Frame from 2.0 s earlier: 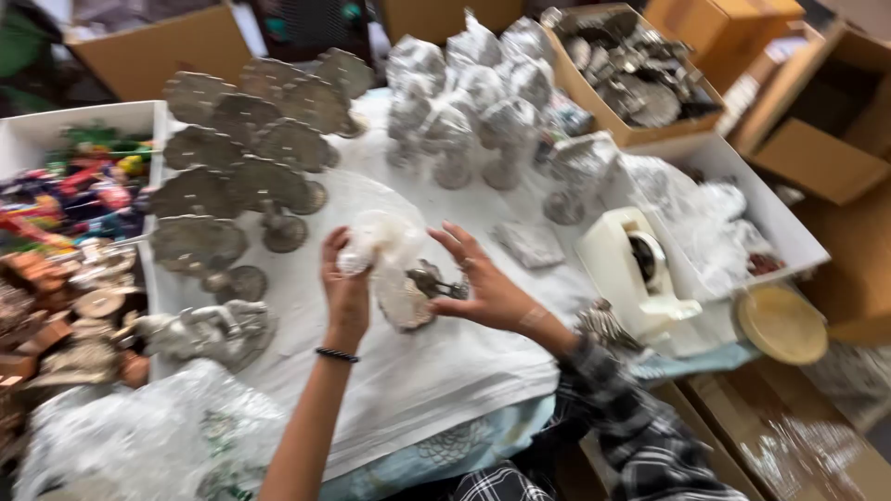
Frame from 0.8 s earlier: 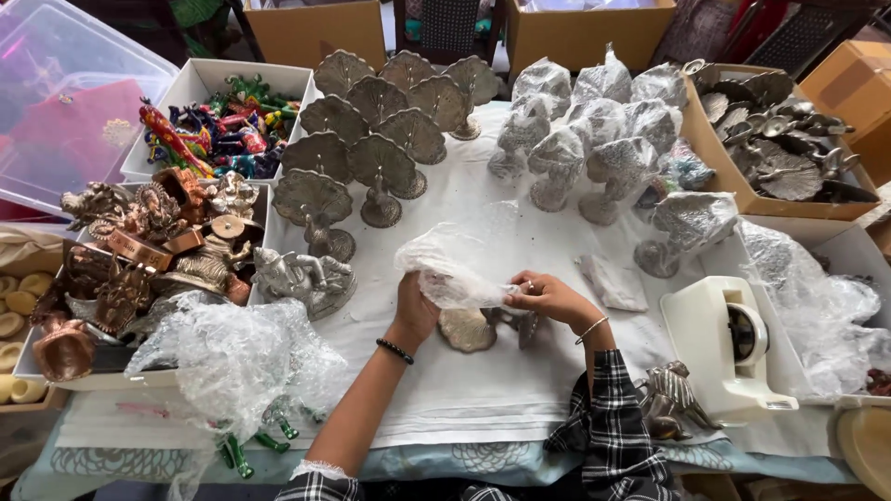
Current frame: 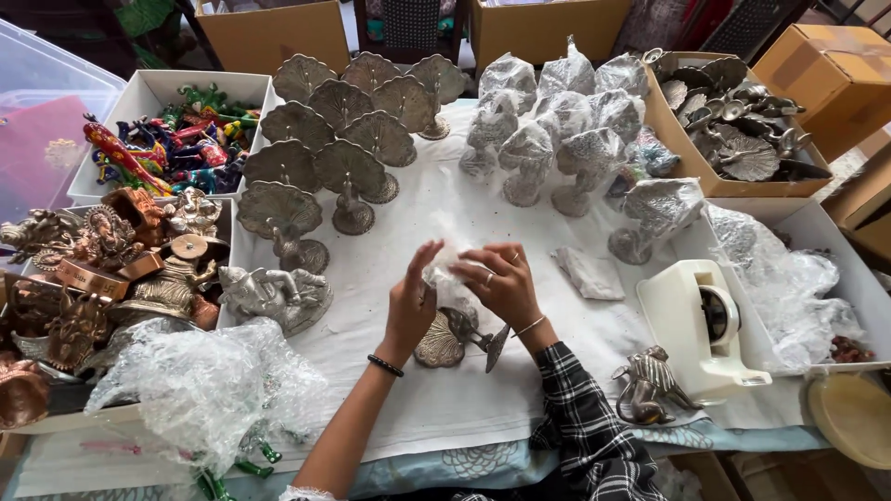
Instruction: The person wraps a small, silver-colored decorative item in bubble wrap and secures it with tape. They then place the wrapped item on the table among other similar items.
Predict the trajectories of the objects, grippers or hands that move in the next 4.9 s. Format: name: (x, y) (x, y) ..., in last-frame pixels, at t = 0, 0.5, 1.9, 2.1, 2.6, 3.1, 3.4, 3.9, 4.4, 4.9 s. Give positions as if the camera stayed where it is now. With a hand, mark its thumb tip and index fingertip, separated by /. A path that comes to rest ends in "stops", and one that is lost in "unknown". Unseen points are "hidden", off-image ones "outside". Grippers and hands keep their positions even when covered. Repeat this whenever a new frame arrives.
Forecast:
silver peacock figurine: (457, 338) (457, 338) (457, 338) (457, 338) (457, 338) (457, 338) (466, 357) (628, 331) (477, 309) (497, 273)
clear bubble wrap sheet: (451, 267) (456, 242) (468, 234) (473, 185) (439, 329) (481, 286) (474, 262) (467, 277) (461, 351) (481, 339)
left hand: (431, 282)/(425, 245) (406, 265)/(399, 241) (374, 220)/(388, 206) (363, 179)/(375, 170) (365, 392)/(371, 384) (503, 379)/(477, 310) (496, 248)/(502, 245) (477, 343)/(510, 344) (496, 432)/(518, 442) (490, 384)/(493, 372)
right hand: (453, 290)/(450, 263) (497, 254)/(513, 237) (551, 196)/(547, 192) (560, 207)/(579, 199) (513, 370)/(510, 334) (520, 366)/(519, 329) (492, 370)/(493, 349) (607, 353)/(627, 334) (488, 324)/(490, 303) (522, 298)/(519, 283)

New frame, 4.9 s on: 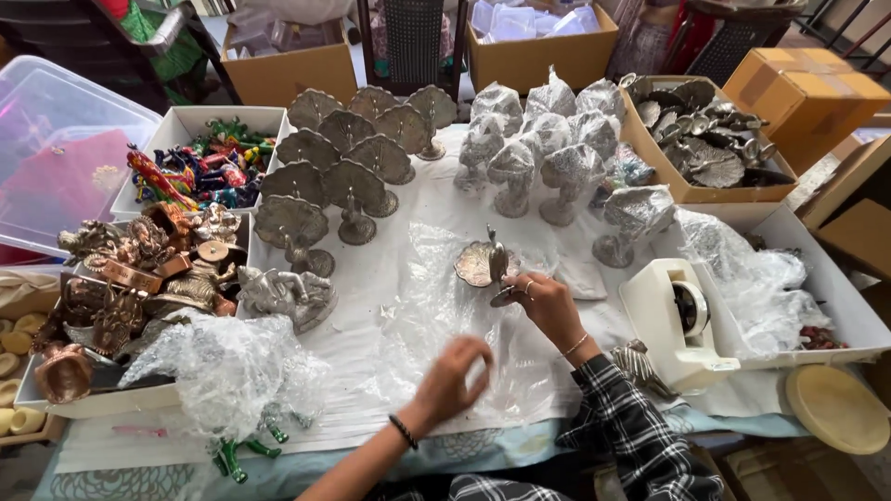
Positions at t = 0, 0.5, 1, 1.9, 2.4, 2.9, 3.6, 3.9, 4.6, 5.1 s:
silver peacock figurine: (487, 267) (538, 275) (574, 253) (565, 294) (529, 259) (485, 203) (449, 235) stops
clear bubble wrap sheet: (466, 327) (466, 327) (487, 307) (478, 342) (479, 383) (462, 389) (412, 325) (429, 299) (464, 303) (457, 324)
left hand: (483, 375)/(486, 362) (439, 351)/(422, 319) (468, 413)/(476, 356) (476, 350)/(500, 333) (470, 434)/(502, 424) (471, 456)/(497, 442) (414, 342)/(458, 339) (432, 292)/(467, 277) (393, 293)/(364, 265) (703, 422)/(675, 391)
right hand: (512, 295)/(508, 280) (560, 311)/(555, 299) (603, 298)/(597, 262) (555, 376)/(559, 335) (544, 284)/(530, 283) (508, 216)/(503, 206) (510, 371)/(500, 304) (473, 286)/(447, 275) (532, 288)/(562, 242) (541, 283)/(537, 268)

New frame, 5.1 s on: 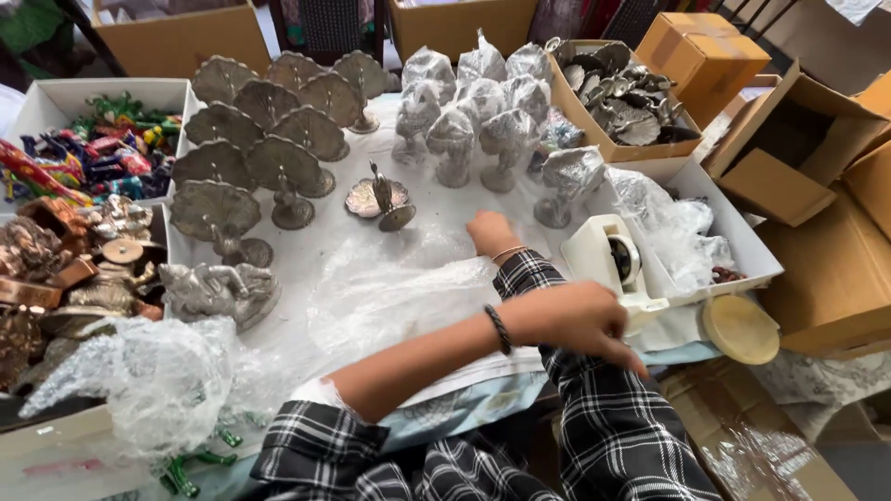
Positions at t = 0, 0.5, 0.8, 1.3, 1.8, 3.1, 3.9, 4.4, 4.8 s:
silver peacock figurine: (380, 200) (380, 200) (380, 200) (380, 200) (380, 200) (380, 200) (380, 200) (419, 200) (441, 198)
clear bubble wrap sheet: (404, 295) (426, 253) (426, 177) (412, 190) (374, 208) (418, 308) (426, 297) stops
left hand: (633, 352)/(609, 330) (602, 411)/(589, 411) (557, 391)/(558, 356) (515, 426)/(555, 423) (439, 232)/(458, 139) (503, 389)/(492, 372) (413, 301)/(406, 269) (414, 309)/(411, 280) (415, 308)/(411, 279)
right hand: (483, 248)/(479, 233) (484, 214)/(484, 202) (487, 212)/(486, 204) (470, 237)/(471, 228) (471, 240)/(474, 241) (459, 225)/(463, 221) (409, 234)/(422, 196) (427, 226)/(432, 223) (485, 206)/(485, 198)

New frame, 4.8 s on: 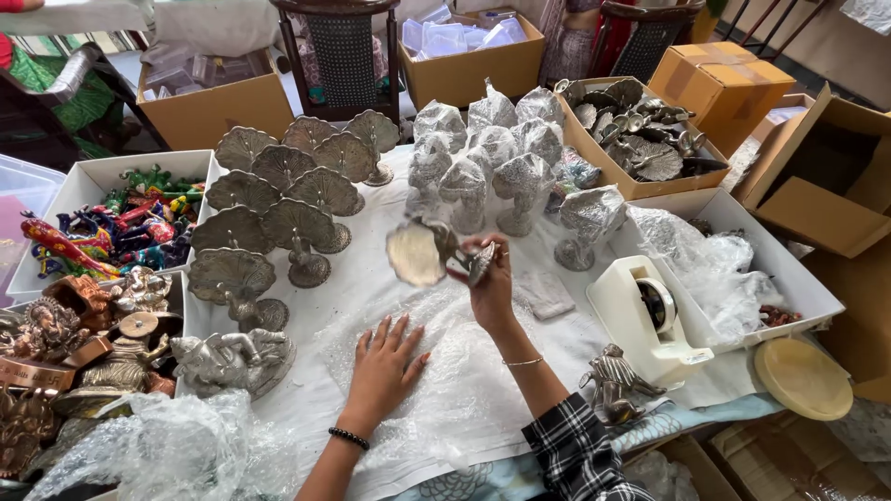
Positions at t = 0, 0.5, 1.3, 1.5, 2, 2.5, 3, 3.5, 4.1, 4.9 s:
silver peacock figurine: (436, 253) (438, 281) (415, 328) (422, 329) (431, 324) (431, 315) (425, 321) (428, 320) (437, 317) (443, 318)
clear bubble wrap sheet: (432, 365) (432, 365) (432, 365) (432, 365) (432, 365) (432, 365) (432, 365) (418, 341) (437, 326) (440, 319)
left hand: (425, 359)/(421, 329) (420, 358)/(417, 328) (374, 345)/(377, 307) (376, 338)/(370, 312) (379, 336)/(374, 314) (371, 325)/(350, 316) outside/(376, 397) (386, 392)/(394, 377) (437, 327)/(437, 319) (436, 320)/(432, 314)
right hand: (488, 251)/(488, 243) (480, 260)/(475, 251) (426, 387)/(415, 387) (431, 386)/(428, 360) (454, 372)/(436, 373) (451, 367)/(434, 362) (448, 371)/(428, 368) (443, 374)/(428, 367) (447, 376)/(437, 368) (434, 380)/(442, 346)

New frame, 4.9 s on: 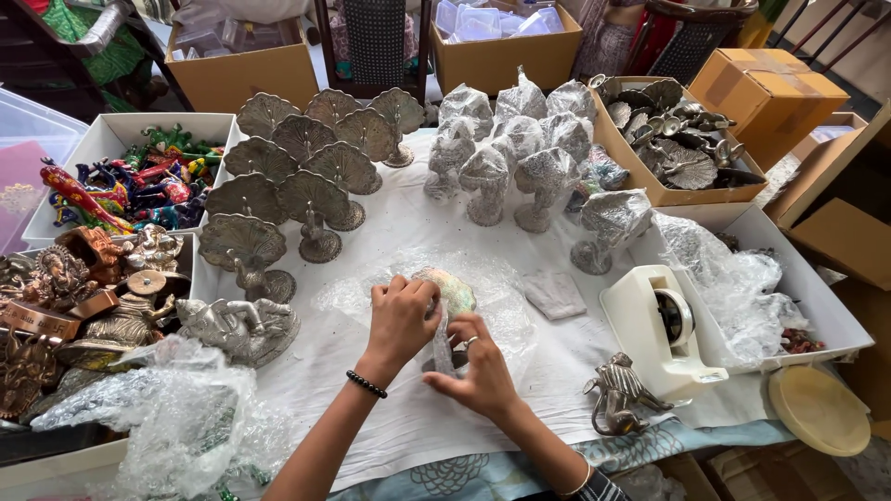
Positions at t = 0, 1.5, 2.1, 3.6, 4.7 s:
silver peacock figurine: (445, 306) (450, 309) (424, 314) stops
clear bubble wrap sheet: (439, 313) (412, 324) (412, 324) (412, 324) (425, 302)
left hand: (438, 308)/(434, 301) (332, 395)/(347, 378) (384, 323)/(384, 286) (452, 334)/(443, 269) (381, 307)/(379, 265)
right hand: (430, 369)/(441, 335) (474, 306)/(477, 312) (454, 302)/(455, 306) (464, 300)/(455, 289) (406, 385)/(428, 315)

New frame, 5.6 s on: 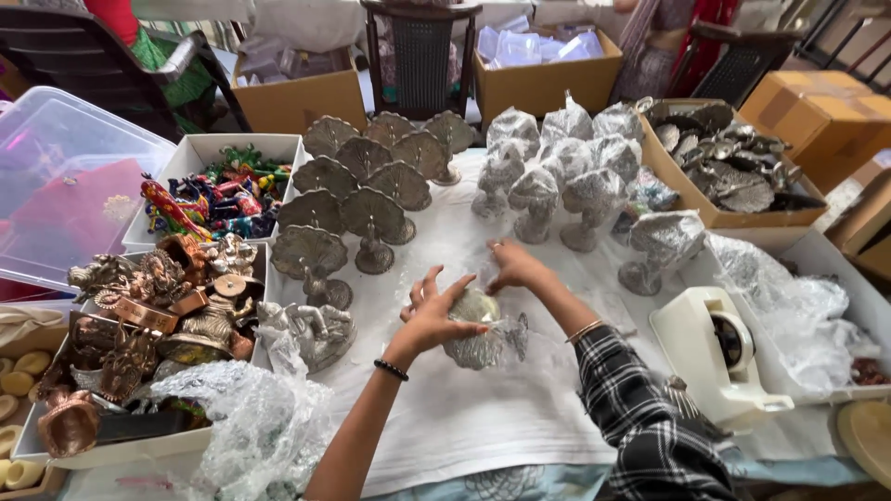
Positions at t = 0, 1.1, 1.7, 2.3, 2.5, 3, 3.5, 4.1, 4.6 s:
silver peacock figurine: (480, 328) (471, 321) (483, 315) (504, 315) (494, 316) (480, 312) (474, 320) (467, 322) (466, 319)
clear bubble wrap sheet: (476, 313) (477, 313) (502, 311) (542, 307) (531, 310) (516, 307) (469, 314) (443, 313) (441, 309)
piece of clear tape: hidden hidden hidden (761, 386) (752, 382) (753, 402) (534, 360) (480, 341) (476, 343)
left hand: (486, 337)/(472, 280) (461, 319)/(466, 309) (468, 348)/(462, 324) (470, 348)/(468, 323) (475, 352)/(472, 325) (478, 353)/(470, 328) (486, 368)/(472, 345) (488, 378)/(466, 331) (488, 375)/(480, 333)
right hand: (484, 285)/(485, 243) (482, 320)/(473, 312) (680, 358)/(680, 342) (773, 391)/(757, 402) (765, 398)/(757, 404) (770, 414)/(765, 414) (588, 331)/(537, 365) (515, 297)/(479, 343) (522, 318)/(482, 344)

